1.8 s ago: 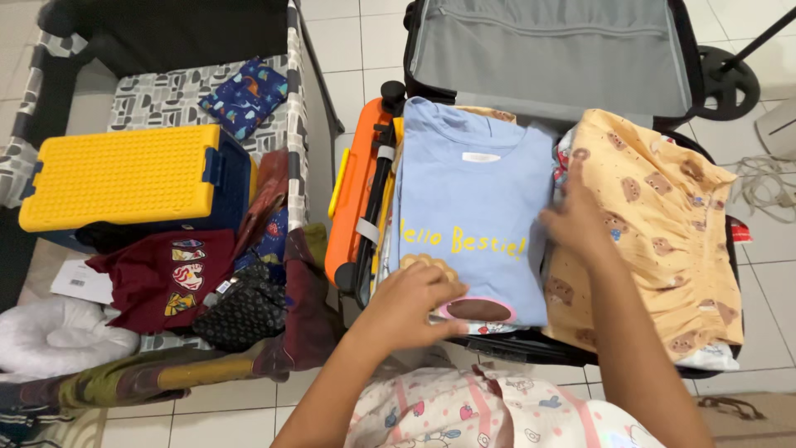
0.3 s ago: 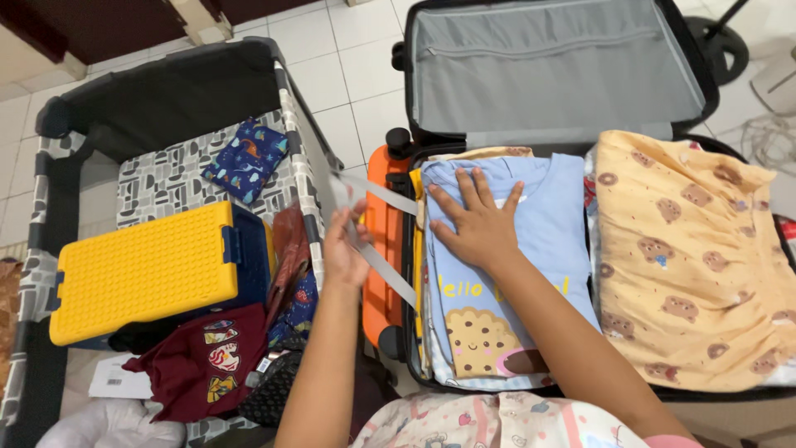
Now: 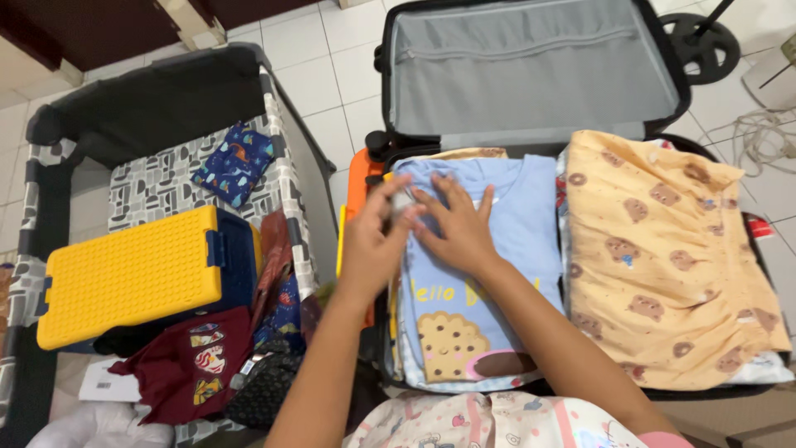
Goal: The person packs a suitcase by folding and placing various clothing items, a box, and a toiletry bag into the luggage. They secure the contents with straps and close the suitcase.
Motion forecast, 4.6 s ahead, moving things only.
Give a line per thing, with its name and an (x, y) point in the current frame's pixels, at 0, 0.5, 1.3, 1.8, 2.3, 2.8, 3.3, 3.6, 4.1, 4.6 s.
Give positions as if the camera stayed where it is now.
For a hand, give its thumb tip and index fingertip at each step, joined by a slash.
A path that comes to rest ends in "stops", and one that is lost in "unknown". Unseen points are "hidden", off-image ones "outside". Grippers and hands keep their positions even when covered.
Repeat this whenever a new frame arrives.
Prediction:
left hand: (413, 213)/(406, 179) (532, 303)/(524, 261) (563, 257)/(541, 258) (563, 260)/(548, 261) (554, 250)/(549, 256) (546, 251)/(532, 258) (543, 249)/(531, 257) (539, 248)/(528, 255) (536, 244)/(527, 256) (542, 238)/(532, 255)
right hand: (416, 230)/(417, 192) (475, 252)/(462, 239) (576, 269)/(593, 258) (714, 302)/(706, 304) outside (611, 305)/(638, 291) (654, 274)/(645, 254) (641, 272)/(632, 266) (646, 276)/(646, 268) (649, 218)/(649, 219)

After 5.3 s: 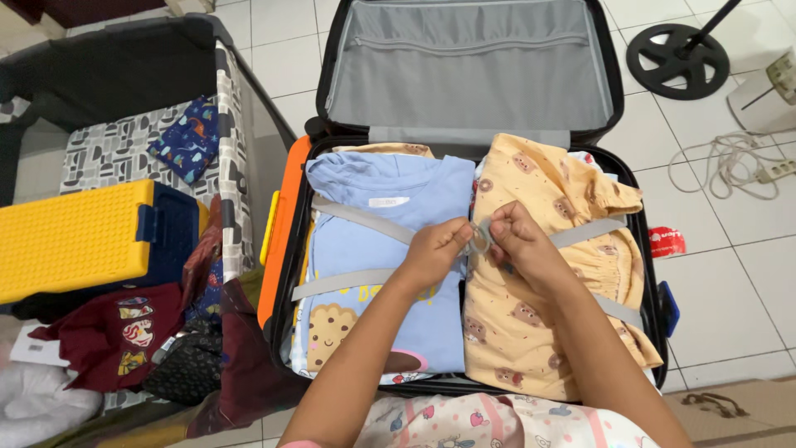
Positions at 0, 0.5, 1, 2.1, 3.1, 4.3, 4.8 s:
black suitcase with grey lining: (470, 172) (470, 172) (470, 172) (470, 172) (474, 193) (471, 190) (448, 198)
left hand: (471, 229)/(464, 243) (477, 235)/(469, 246) (473, 232)/(462, 244) (406, 196)/(376, 168) (331, 241)/(305, 215) (391, 330)/(379, 323) (405, 349)/(392, 355)
right hand: (493, 224)/(492, 226) (493, 228)/(490, 232) (492, 231)/(488, 229) (465, 265)/(470, 226) (563, 337)/(607, 317) (654, 327)/(692, 284) (654, 283)/(690, 257)

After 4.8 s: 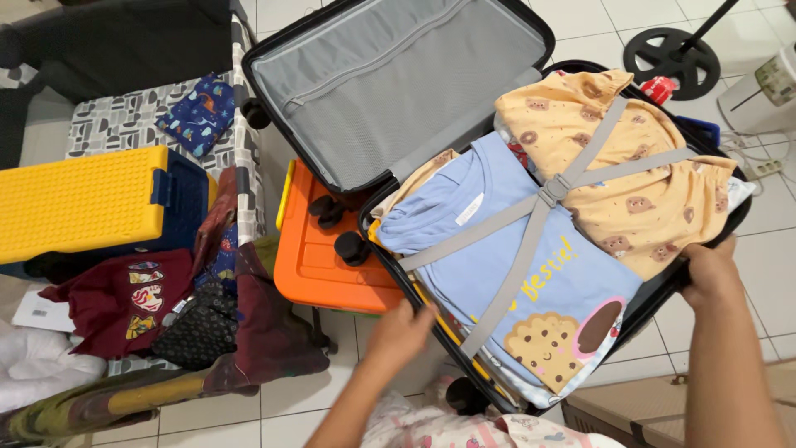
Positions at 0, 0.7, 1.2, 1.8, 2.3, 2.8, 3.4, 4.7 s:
black suitcase with grey lining: (473, 162) (459, 166) (456, 182) (474, 190) (434, 187) (456, 184) (474, 194) (407, 164)
left hand: (430, 308)/(417, 316) (344, 205)/(337, 191) (364, 251)/(356, 242) (421, 317)/(419, 317) (294, 258)/(291, 255) (298, 320)/(307, 311) (424, 331)/(419, 319) (235, 251)/(231, 247)
right hand: (674, 247)/(710, 221) (426, 343)/(438, 324) (493, 357)/(500, 343) (608, 361)/(612, 352) (561, 321)/(564, 306) (430, 319)/(424, 313) (434, 323)/(435, 319) (342, 279)/(345, 263)

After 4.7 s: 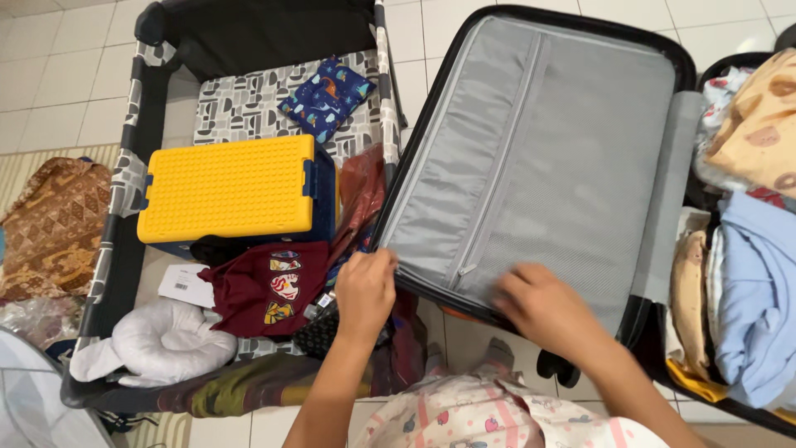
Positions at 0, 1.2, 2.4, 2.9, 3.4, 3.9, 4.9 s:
black suitcase with grey lining: (622, 199) (624, 215) (623, 201) (619, 216) (629, 226) (634, 223) (597, 219)
left hand: (392, 264)/(390, 260) (423, 135)/(425, 131) (458, 183)/(459, 166) (484, 206)/(489, 190) (596, 282)/(601, 225) (622, 343)/(596, 331) outside
right hand: (501, 305)/(503, 288) (442, 282)/(449, 280) (485, 36)/(491, 35) (634, 63)/(646, 59) (544, 201)/(528, 142) (791, 177)/outside outside

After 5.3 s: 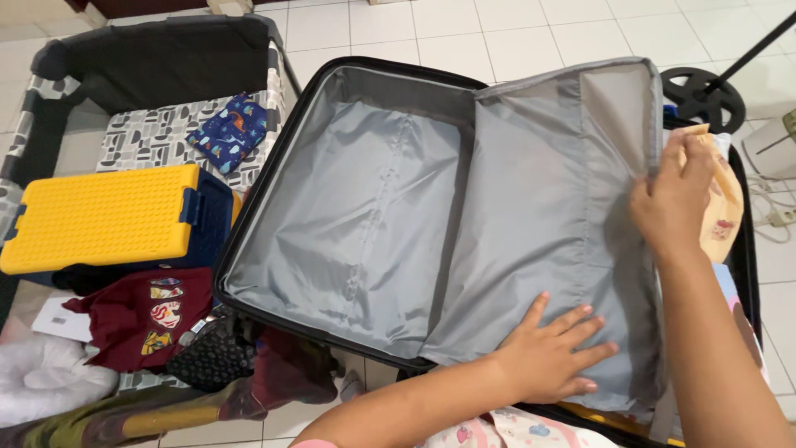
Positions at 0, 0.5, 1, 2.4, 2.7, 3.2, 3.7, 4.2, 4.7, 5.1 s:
black suitcase with grey lining: (479, 230) (492, 227) (467, 206) stops
maroon printed shirt: (147, 316) (147, 316) (147, 316) (151, 289) (110, 232) (362, 185) (385, 250) (395, 259) (411, 259) (411, 259)
black buttoned garment: (90, 279) (90, 279) (90, 279) (90, 279) (90, 279) (90, 279) (90, 279) (90, 279) (90, 279) (137, 286)
left hand: (591, 390)/(612, 347) (552, 351)/(560, 328) (278, 302)/(279, 283) (156, 317)/(201, 332) (11, 323)/(102, 253) (269, 189)/(272, 166) (313, 268)/(314, 255) (336, 287)/(333, 269) (214, 296)/(215, 288) (221, 299)/(187, 286)
right hand: (635, 180)/(673, 138) (612, 178)/(615, 147) (293, 245)/(280, 222) (149, 272)/(156, 260) (111, 214)/(118, 193) (430, 153)/(419, 136) (438, 283)/(431, 241) (387, 320)/(387, 262) (207, 282)/(207, 269) (219, 323)/(221, 312)

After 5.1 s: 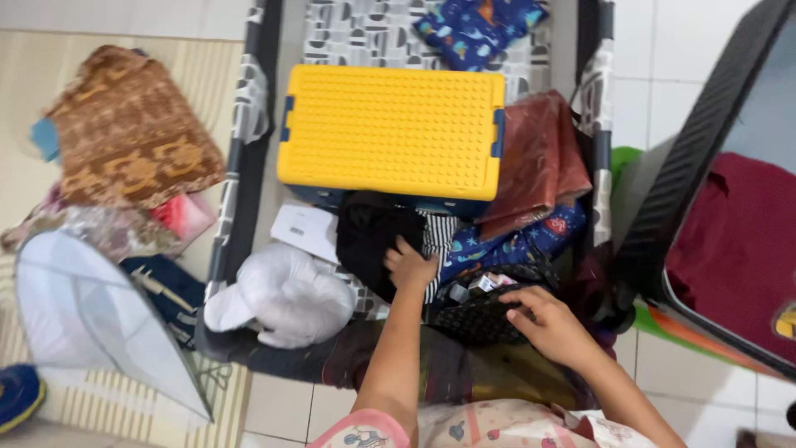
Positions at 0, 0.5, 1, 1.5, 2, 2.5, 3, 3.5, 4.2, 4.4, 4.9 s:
black buttoned garment: (376, 243) (397, 258) (477, 312) (698, 346) outside outside outside outside outside outside outside
left hand: (436, 259)/(396, 238) (407, 268)/(414, 251) (421, 318)/(454, 288) (573, 249)/(618, 245) (778, 257)/(793, 218) (681, 214)/(668, 211) (730, 249)/(724, 228) (701, 231)/(670, 218) (718, 265)/(693, 236) (687, 229)/(649, 208) (703, 203)/(658, 201)
right hand: (511, 316)/(505, 301) (502, 301)/(497, 288) (503, 302)/(485, 288) (772, 377)/(711, 290) outside outside outside/(750, 266) outside (751, 286)/(735, 253) (749, 279)/(764, 243) (773, 231)/(790, 180)

